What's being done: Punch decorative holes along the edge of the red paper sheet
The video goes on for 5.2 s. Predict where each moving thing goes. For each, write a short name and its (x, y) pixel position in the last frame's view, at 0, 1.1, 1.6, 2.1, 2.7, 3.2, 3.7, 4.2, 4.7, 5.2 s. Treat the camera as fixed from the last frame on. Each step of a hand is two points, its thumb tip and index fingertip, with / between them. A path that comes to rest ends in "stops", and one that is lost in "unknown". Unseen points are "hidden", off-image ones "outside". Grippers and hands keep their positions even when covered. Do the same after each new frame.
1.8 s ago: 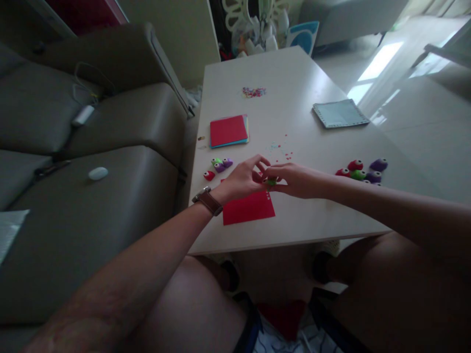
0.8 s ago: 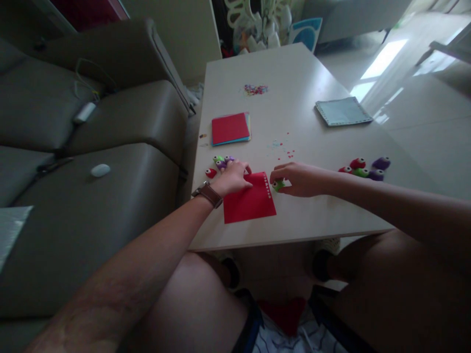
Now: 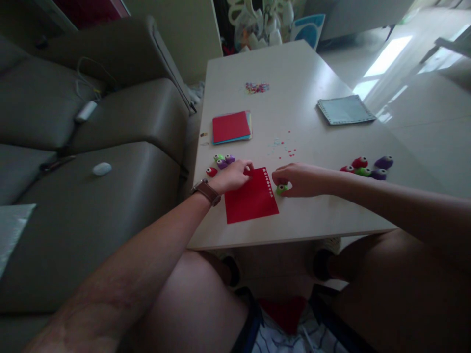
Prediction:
green craft punch: (282, 189) (280, 193) (281, 192) (280, 197) (280, 198) (279, 198) stops
left hand: (248, 178)/(254, 175) (251, 178)/(257, 171) (251, 177)/(256, 170) (258, 179)/(257, 168) (268, 199)/(259, 191) (269, 199)/(259, 190) (269, 199)/(260, 190) (277, 200)/(264, 193) (277, 199)/(268, 192) (275, 201)/(272, 196)
right hand: (286, 192)/(284, 189) (281, 198)/(280, 194) (281, 198)/(280, 193) (277, 195)/(280, 192) (278, 197)/(281, 196) (277, 198)/(279, 197) (274, 199)/(277, 197) (274, 199)/(278, 195) stops

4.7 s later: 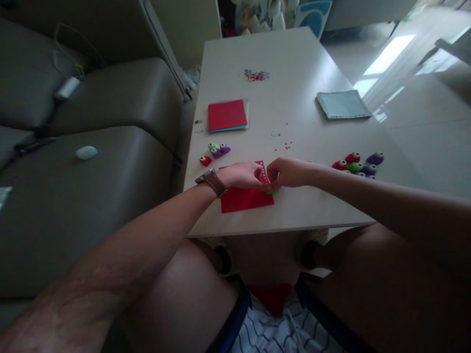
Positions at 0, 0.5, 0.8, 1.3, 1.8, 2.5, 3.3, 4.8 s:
green craft punch: (270, 189) (270, 188) (276, 184) (288, 174) (306, 169) hidden hidden hidden
left hand: (270, 190)/(262, 184) (269, 192)/(265, 187) (262, 192)/(255, 181) stops
right hand: (272, 188)/(272, 186) (270, 188)/(271, 185) (275, 181)/(279, 179) (293, 176)/(287, 175) (313, 167)/(308, 167) (282, 162)/(283, 164) (286, 159)/(276, 156) (276, 170)/(269, 164)

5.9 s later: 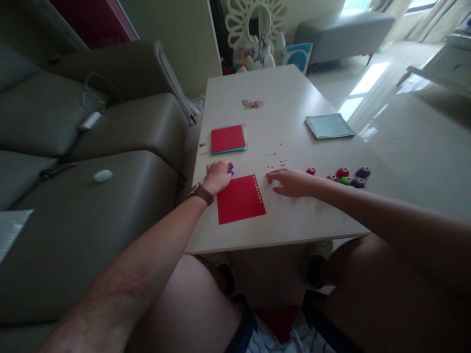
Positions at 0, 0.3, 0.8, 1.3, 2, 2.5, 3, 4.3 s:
purple craft punch: (230, 169) (245, 172) (264, 180) (266, 187) (269, 188) (267, 187) (269, 188) (269, 198)
left hand: (230, 173)/(232, 170) (247, 174)/(247, 166) (265, 185)/(261, 170) (244, 197)/(244, 181) (238, 188)/(246, 180) (240, 188)/(247, 179) stops
right hand: (275, 189)/(269, 186) (269, 183)/(263, 175) (262, 187)/(257, 183) (273, 188)/(264, 190) (275, 192)/(272, 189) (272, 190)/(268, 190) (271, 192)/(268, 192) (276, 201)/(269, 200)

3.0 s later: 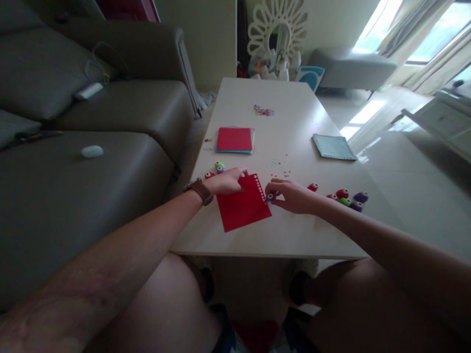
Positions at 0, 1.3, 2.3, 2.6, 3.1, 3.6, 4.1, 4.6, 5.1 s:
purple craft punch: (272, 196) (271, 206) (272, 208) (271, 208) (270, 207) (270, 209) (270, 209) (273, 206) (281, 196)
left hand: (240, 191)/(248, 183) (243, 193)/(250, 182) (257, 212)/(256, 202) (257, 212)/(255, 202) (263, 214)/(257, 202) (268, 208)/(258, 202) (268, 210)/(260, 203) (261, 211)/(255, 200) (257, 213)/(254, 200)
right hand: (271, 201)/(269, 200) (275, 211)/(269, 208) (269, 208)/(270, 208) (268, 208)/(269, 208) (267, 207)/(267, 208) (268, 208)/(267, 208) (264, 209)/(267, 207) (272, 204)/(275, 203) (283, 199)/(281, 198)

